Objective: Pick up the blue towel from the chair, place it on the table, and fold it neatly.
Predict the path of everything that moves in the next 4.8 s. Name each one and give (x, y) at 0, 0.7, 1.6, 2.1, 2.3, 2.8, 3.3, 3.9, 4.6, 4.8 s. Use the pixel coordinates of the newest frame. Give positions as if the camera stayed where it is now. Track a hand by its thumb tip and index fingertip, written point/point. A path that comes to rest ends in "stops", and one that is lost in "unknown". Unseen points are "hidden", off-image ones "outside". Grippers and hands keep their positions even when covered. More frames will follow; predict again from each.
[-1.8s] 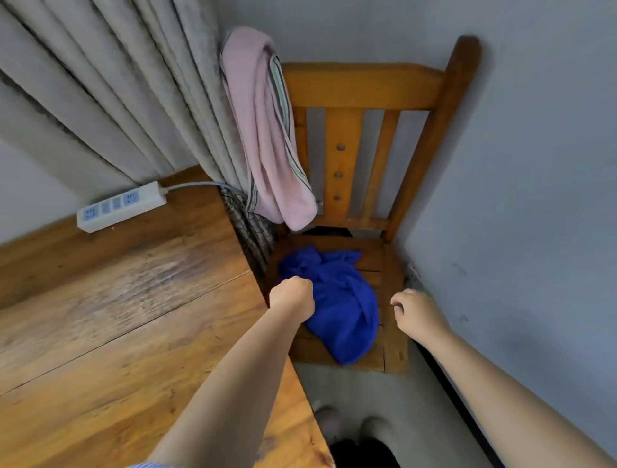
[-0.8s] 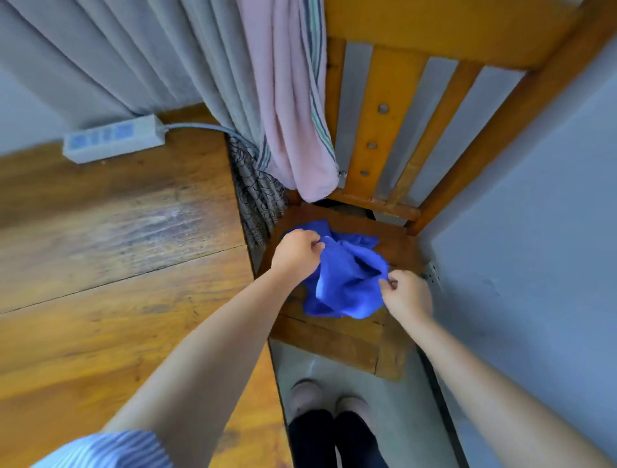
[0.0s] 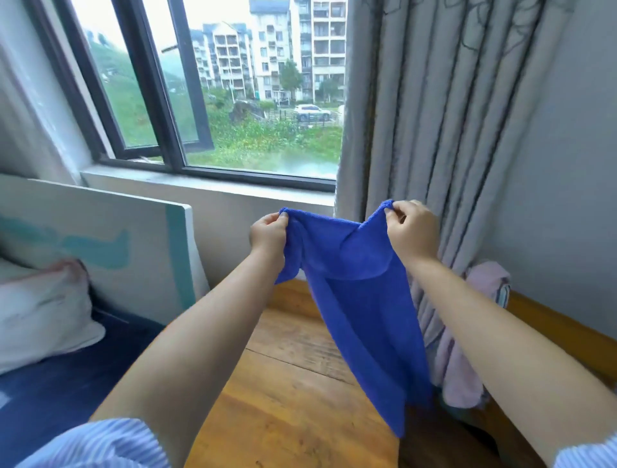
blue towel: (362, 294) (212, 294) (235, 387) (240, 393) (231, 386) (230, 394) (223, 393) (221, 388) stops
left hand: (283, 216)/(286, 215) (192, 239)/(187, 240) (193, 411)/(178, 419) (219, 350)/(215, 359) (210, 350)/(212, 354) (193, 354)/(193, 360) (185, 347)/(188, 349) (180, 343)/(186, 344) (190, 331)/(189, 335) (180, 335)/(181, 334)
right hand: (392, 207)/(390, 214) (256, 225)/(259, 230) (276, 415)/(282, 421) (276, 351)/(272, 362) (262, 349)/(257, 361) (252, 360)/(264, 367) (262, 357)/(262, 358) (287, 372)/(287, 367) (297, 344)/(293, 341) (300, 356)/(295, 352)

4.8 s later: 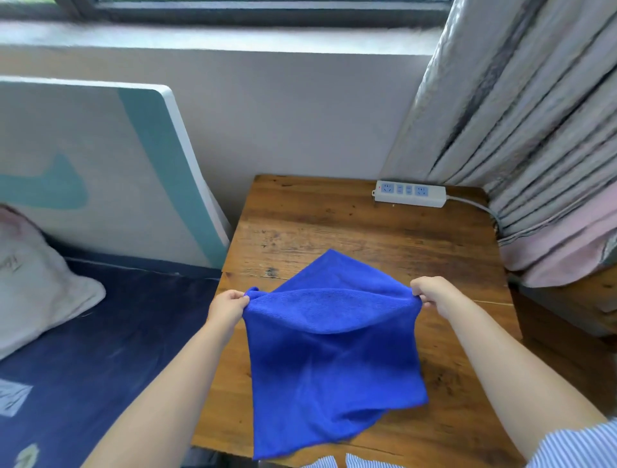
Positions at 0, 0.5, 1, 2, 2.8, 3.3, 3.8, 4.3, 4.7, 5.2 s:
blue towel: (331, 347) (329, 338) (298, 119) (319, 317) (323, 335) (327, 328) (323, 323) (324, 322) (325, 327) (326, 326)
left hand: (245, 299)/(250, 301) (245, 253)/(252, 251) (184, 133)/(183, 128) (234, 390)/(226, 397) (264, 276)/(257, 269) (268, 251)/(271, 256) (250, 275)/(256, 269) (254, 259)/(263, 258) (266, 255)/(266, 256) (267, 259)/(267, 261)
right hand: (418, 297)/(414, 294) (388, 242)/(386, 240) (401, 93)/(417, 101) (409, 395)/(421, 399) (384, 271)/(385, 272) (357, 258)/(354, 256) (374, 283)/(386, 278) (391, 251)/(387, 254) (394, 260)/(394, 264) (390, 265)/(391, 269)

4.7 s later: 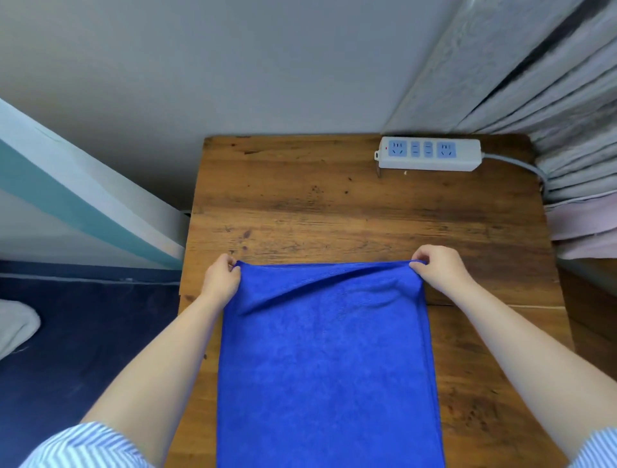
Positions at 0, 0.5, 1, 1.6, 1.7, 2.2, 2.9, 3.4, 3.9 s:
blue towel: (328, 365) (329, 365) (329, 360) (327, 382) (327, 387) (325, 215) (303, 303) (286, 159) (310, 322)
left hand: (236, 266)/(236, 266) (238, 272)/(239, 272) (243, 264)/(242, 274) (207, 288)/(221, 280) (199, 295)/(215, 283) outside/(35, 240) outside/(3, 265) outside/(22, 207) (172, 406)/(176, 420)
right hand: (412, 261)/(412, 265) (408, 267)/(408, 271) (406, 262)/(407, 269) (427, 270)/(419, 271) (434, 280)/(426, 282) outside/(614, 200) (579, 152)/(577, 168) (565, 137)/(523, 131) (461, 432)/(460, 437)

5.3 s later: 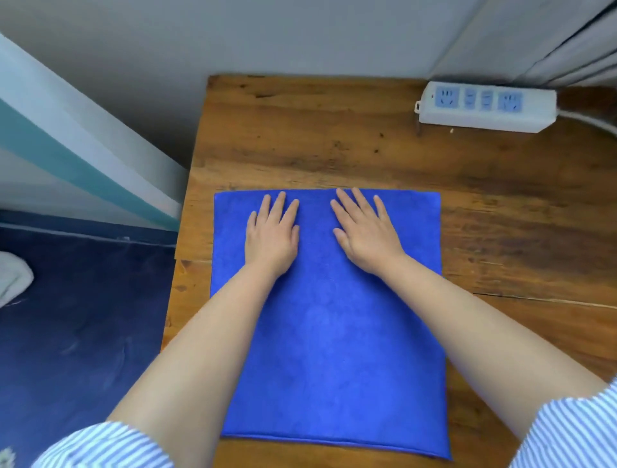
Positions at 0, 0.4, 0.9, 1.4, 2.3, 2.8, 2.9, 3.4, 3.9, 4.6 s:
blue towel: (330, 318) (330, 318) (328, 333) (321, 375) (319, 393) (319, 390) (319, 390) (319, 390) (319, 390) (365, 412)
left hand: (295, 223)/(292, 195) (248, 212)/(247, 181) (203, 253)/(207, 244) (196, 394)/(200, 383) (219, 445)/(212, 437) (284, 362)/(277, 315) (272, 357)/(263, 307) (250, 333)/(223, 299) (307, 423)/(290, 378) (429, 335)/(443, 298)
right hand: (333, 226)/(332, 195) (402, 207)/(401, 182) (456, 244)/(447, 235) (482, 425)/(466, 418) (439, 467)/(429, 437) (318, 359)/(320, 316) (340, 356)/(346, 305) (435, 361)/(453, 307) (411, 446)/(433, 401) (425, 441)/(430, 436)

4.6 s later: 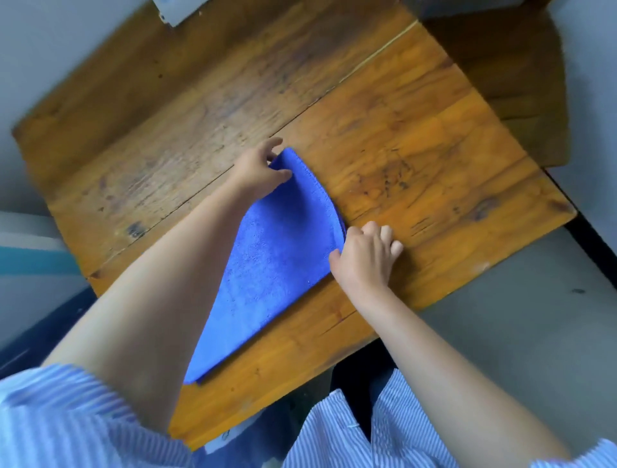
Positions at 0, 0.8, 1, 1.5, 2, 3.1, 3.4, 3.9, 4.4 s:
blue towel: (270, 256) (246, 266) (249, 273) (243, 282) (232, 296) (235, 284) (241, 281) (241, 285) outside
left hand: (287, 168)/(282, 136) (185, 214)/(191, 216) (180, 259)/(184, 263) (169, 307)/(170, 307) (199, 332)/(205, 327) (269, 314)/(244, 304) (296, 319)/(278, 315) (327, 352)/(293, 332) outside
right hand: (343, 245)/(349, 240) (330, 232)/(318, 234) (311, 287)/(301, 285) (279, 346)/(274, 345) (292, 294)/(275, 300) (322, 279)/(312, 271) (312, 263)/(313, 263) (303, 270)/(302, 263) (238, 397)/(223, 394)

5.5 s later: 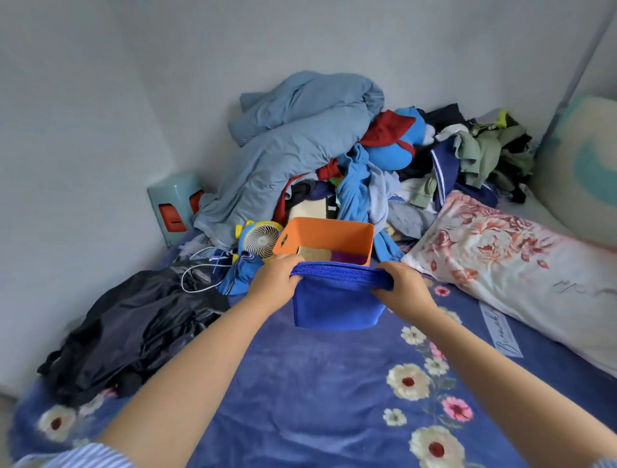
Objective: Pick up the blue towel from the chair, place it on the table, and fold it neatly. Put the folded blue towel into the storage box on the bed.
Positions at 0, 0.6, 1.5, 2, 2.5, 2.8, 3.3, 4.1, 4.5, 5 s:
blue towel: (337, 294) (322, 190) (337, 247) (342, 259) (343, 260) (343, 260) (343, 260) hidden hidden hidden
left hand: (298, 272)/(303, 265) (299, 185)/(300, 181) (327, 243)/(323, 245) (335, 254)/(331, 253) (337, 249)/(331, 241) (329, 230)/(330, 226) (334, 157)/(334, 155) outside unknown
right hand: (378, 288)/(376, 274) (349, 192)/(349, 182) (358, 245)/(360, 243) (352, 260)/(355, 263) (350, 259)/(361, 254) (352, 232)/(359, 228) (365, 158)/(364, 146) unknown

